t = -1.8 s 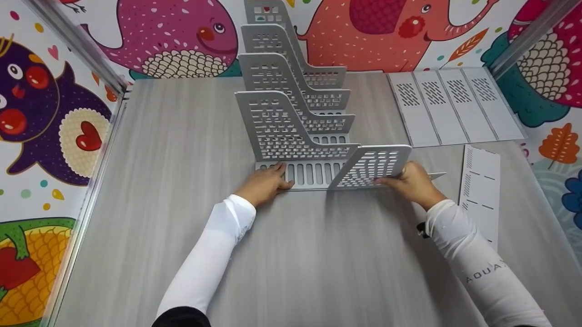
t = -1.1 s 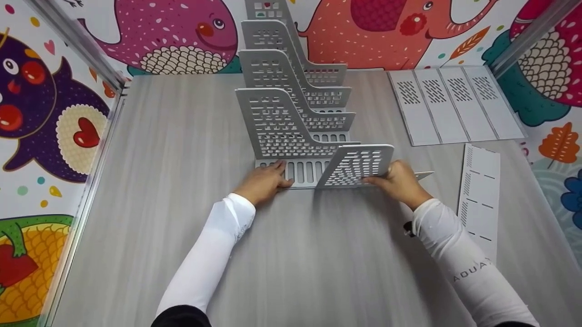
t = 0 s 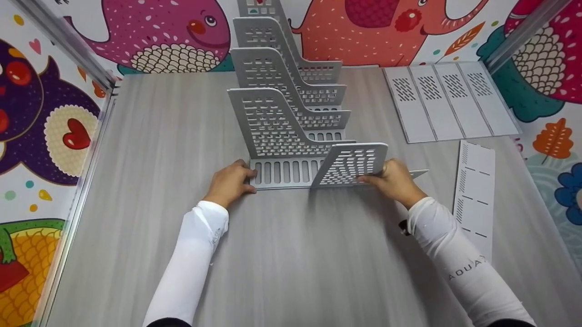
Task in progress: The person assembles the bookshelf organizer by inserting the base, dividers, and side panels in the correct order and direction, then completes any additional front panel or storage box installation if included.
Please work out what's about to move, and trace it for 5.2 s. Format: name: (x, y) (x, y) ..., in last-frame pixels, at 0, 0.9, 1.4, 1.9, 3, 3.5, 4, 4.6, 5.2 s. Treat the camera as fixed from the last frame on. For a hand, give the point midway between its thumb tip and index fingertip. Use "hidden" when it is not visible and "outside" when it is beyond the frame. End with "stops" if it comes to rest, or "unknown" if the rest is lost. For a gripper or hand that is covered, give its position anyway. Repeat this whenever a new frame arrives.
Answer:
gray perforated L-shaped side panel: (356, 167) (335, 167) (321, 167) (312, 167) (283, 169) (282, 171) (285, 166) (299, 158) (332, 148)
gray organizer frame with dividers: (290, 109) (290, 109) (290, 109) (290, 109) (290, 109) (291, 107) (289, 105) (303, 97) (337, 87)
left hand: (257, 187) (253, 190) (253, 197) (247, 198) (245, 197) (264, 187) (261, 184) (278, 177) (300, 164)
right hand: (357, 180) (342, 183) (329, 184) (317, 183) (297, 186) (296, 188) (352, 176) unknown

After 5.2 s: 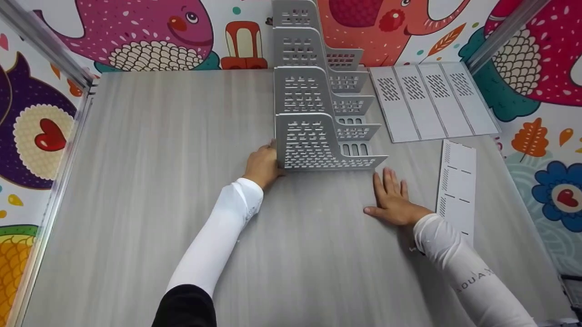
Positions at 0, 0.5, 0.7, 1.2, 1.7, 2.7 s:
right hand: (371, 194) (399, 150) (392, 140) (393, 142) (403, 132) unknown

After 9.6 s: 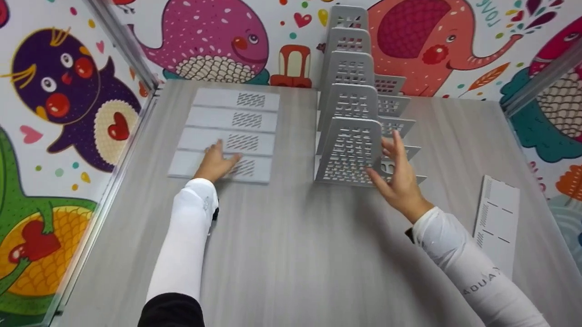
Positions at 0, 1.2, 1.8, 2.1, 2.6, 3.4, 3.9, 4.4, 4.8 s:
gray perforated L-shaped side panel: (360, 159) (363, 164) (372, 165) (374, 165) (391, 169) (385, 177) (389, 172) (386, 175) (381, 177)
gray organizer frame with dividers: (361, 105) (366, 105) (386, 102) (388, 102) (390, 108) (378, 115) (383, 112) (380, 114) (375, 115)
wide gray four-section grooved panel: hidden (231, 133) (231, 135) (231, 136) (234, 138) (240, 140) (241, 140) stops
right hand: (375, 156) (368, 166) (379, 165) (380, 167) (372, 164) (328, 182) (322, 175) (317, 181) (315, 184)

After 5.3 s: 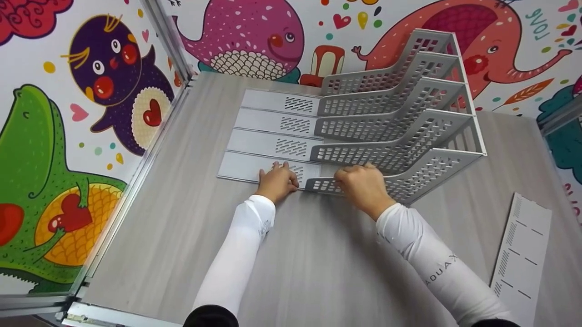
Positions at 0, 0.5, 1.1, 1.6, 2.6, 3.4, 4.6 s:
left hand: (297, 193) (296, 193) (300, 178) (314, 155) (312, 160) (321, 124) (320, 126)

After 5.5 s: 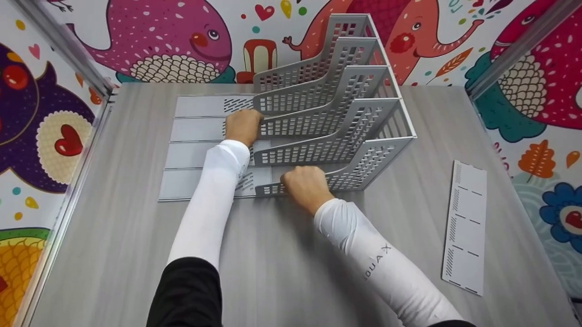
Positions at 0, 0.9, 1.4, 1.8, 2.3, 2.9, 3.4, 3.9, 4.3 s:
left hand: (260, 127) (264, 128) (252, 103) (260, 101) (258, 98) (259, 101) stops

